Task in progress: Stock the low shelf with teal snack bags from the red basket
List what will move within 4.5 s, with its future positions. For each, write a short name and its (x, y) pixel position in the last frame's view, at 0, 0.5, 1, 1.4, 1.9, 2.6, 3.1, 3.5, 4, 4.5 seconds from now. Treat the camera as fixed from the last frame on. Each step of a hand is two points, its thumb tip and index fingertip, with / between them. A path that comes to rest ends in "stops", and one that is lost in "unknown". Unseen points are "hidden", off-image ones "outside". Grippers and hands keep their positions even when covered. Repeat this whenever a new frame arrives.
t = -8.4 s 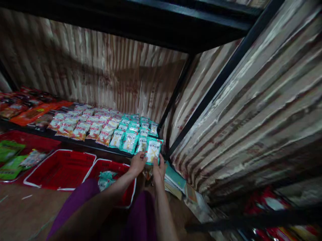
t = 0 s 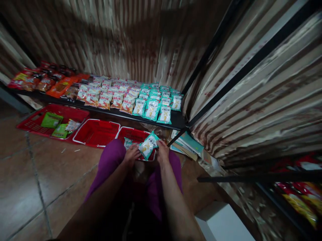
teal snack bag: (148, 145) (147, 151) (145, 149) (146, 148) (145, 146) (151, 145) (145, 141) (145, 141) (148, 135) (138, 139)
left hand: (140, 146)/(138, 145) (146, 152)/(147, 147) (143, 147)/(143, 144) (143, 146)/(144, 144) (143, 146)/(143, 143) (146, 150)/(144, 146) (142, 145)/(141, 144) (143, 145)/(140, 142) (148, 142)/(144, 135) (140, 138)/(139, 136)
right hand: (156, 141)/(158, 140) (154, 137)/(155, 138) (155, 136)/(153, 136) (151, 141)/(151, 138) (146, 145)/(148, 139) (153, 140)/(154, 139) (148, 149)/(150, 141) (148, 150)/(150, 141) (149, 146)/(152, 137) (142, 152)/(141, 143)

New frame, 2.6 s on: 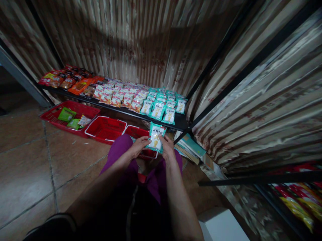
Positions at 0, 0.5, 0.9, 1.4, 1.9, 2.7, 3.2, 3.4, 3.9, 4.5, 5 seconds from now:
teal snack bag: (156, 138) (151, 135) (151, 135) (154, 130) (146, 131) (151, 135) (150, 137) (152, 140) (154, 139) (155, 140) (149, 134)
left hand: (153, 141)/(150, 139) (149, 137)/(147, 138) (149, 138)/(147, 136) (154, 135)/(151, 130) (148, 130)/(147, 130) (149, 123)/(149, 126) (149, 125)/(148, 129) (152, 128)/(151, 132) (155, 135)/(155, 134) (157, 138)/(154, 136) (150, 131)/(148, 131)
right hand: (159, 134)/(159, 134) (154, 140)/(155, 135) (153, 142)/(156, 136) (155, 140)/(158, 132) (149, 142)/(148, 134) (154, 141)/(157, 136) (160, 135)/(159, 132) (161, 131)/(161, 130) (163, 128)/(163, 130) (163, 130)/(163, 132) (157, 140)/(157, 138)

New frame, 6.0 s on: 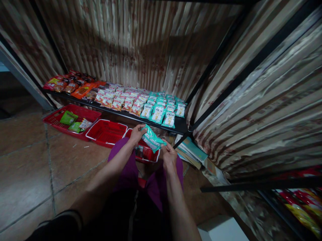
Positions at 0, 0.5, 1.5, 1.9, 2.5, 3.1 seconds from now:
teal snack bag: (153, 139) (153, 137) (149, 142) (153, 143) (157, 143) (170, 135)
left hand: (148, 129)/(146, 128) (147, 128)/(143, 128) (144, 130)/(146, 135) unknown
right hand: (161, 145)/(162, 139) (163, 144)/(163, 139) (152, 150)/(153, 140) (152, 149)/(156, 141) (162, 146)/(160, 142) (175, 138)/(172, 137)

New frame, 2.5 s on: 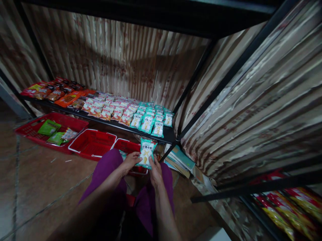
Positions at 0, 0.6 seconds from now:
teal snack bag: (146, 153) (159, 145)
left hand: (145, 158)/(141, 155) (158, 148)/(154, 147)
right hand: (151, 156)/(150, 152) (164, 147)/(161, 146)

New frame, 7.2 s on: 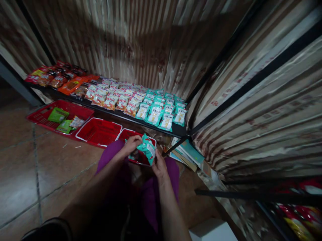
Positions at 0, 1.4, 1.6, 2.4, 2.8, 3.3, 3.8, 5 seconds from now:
teal snack bag: (146, 149) (153, 152) (151, 153) (151, 148) (146, 140) (143, 142) stops
left hand: (141, 142)/(141, 143) (153, 156)/(152, 147) (151, 156)/(151, 147) (144, 153)/(147, 148) (142, 146)/(143, 142) (144, 141)/(144, 140) (144, 142)/(143, 140) (142, 138)/(139, 143)
right hand: (156, 149)/(153, 148) (164, 141)/(165, 144) (162, 143)/(162, 141) (165, 138)/(164, 137) (148, 151)/(149, 146) (148, 153)/(149, 146) (149, 150)/(150, 145) (150, 150)/(150, 147)

